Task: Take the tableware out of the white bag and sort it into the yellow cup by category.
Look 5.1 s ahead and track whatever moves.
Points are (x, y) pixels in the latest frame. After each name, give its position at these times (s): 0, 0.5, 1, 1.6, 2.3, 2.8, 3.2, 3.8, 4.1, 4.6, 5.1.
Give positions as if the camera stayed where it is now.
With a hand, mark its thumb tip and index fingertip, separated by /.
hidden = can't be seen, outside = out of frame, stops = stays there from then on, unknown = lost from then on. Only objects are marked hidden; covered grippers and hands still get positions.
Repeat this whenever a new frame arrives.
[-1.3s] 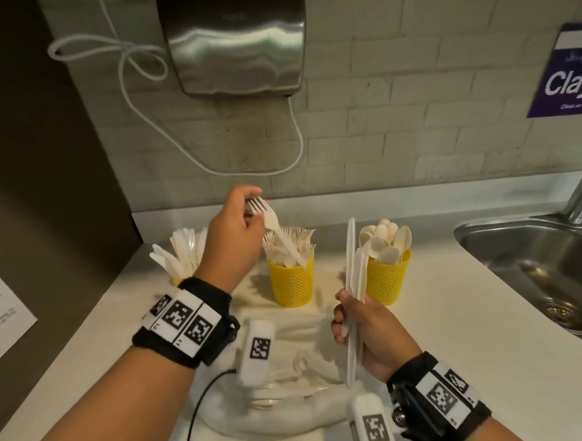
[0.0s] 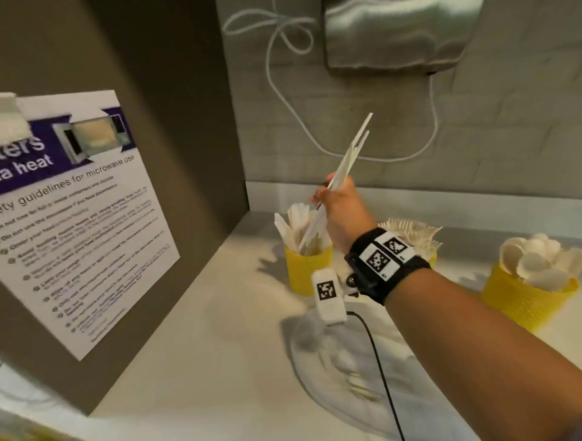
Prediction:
white plastic spoon: hidden hidden hidden hidden (426, 326) (563, 230) hidden hidden hidden hidden hidden
white plastic knife: hidden hidden hidden hidden (454, 359) outside outside (444, 333) (397, 319) (296, 187) (314, 234)
white plastic fork: hidden hidden hidden hidden (441, 361) outside outside (466, 331) (406, 307) (475, 214) (421, 243)

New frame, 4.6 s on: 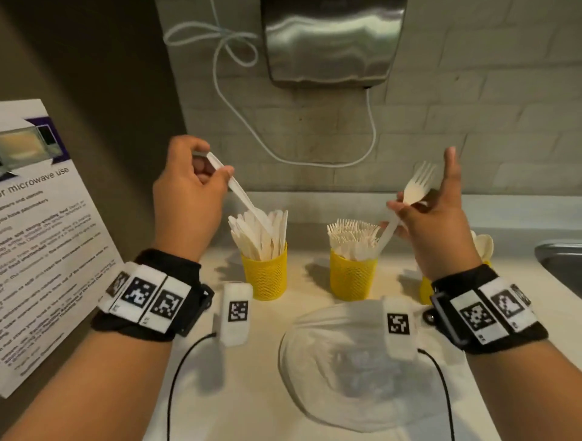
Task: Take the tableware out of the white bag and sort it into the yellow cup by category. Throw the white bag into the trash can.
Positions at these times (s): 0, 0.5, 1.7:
white bag: (362, 368) (362, 368) (389, 335)
white plastic knife: (241, 194) (268, 239) hidden
white plastic fork: (401, 211) (365, 240) hidden
left hand: (232, 166)/(215, 147) (266, 228)/(260, 218) (392, 349)/(399, 327)
right hand: (394, 204)/(441, 149) (364, 231)/(362, 209) (382, 322)/(363, 331)

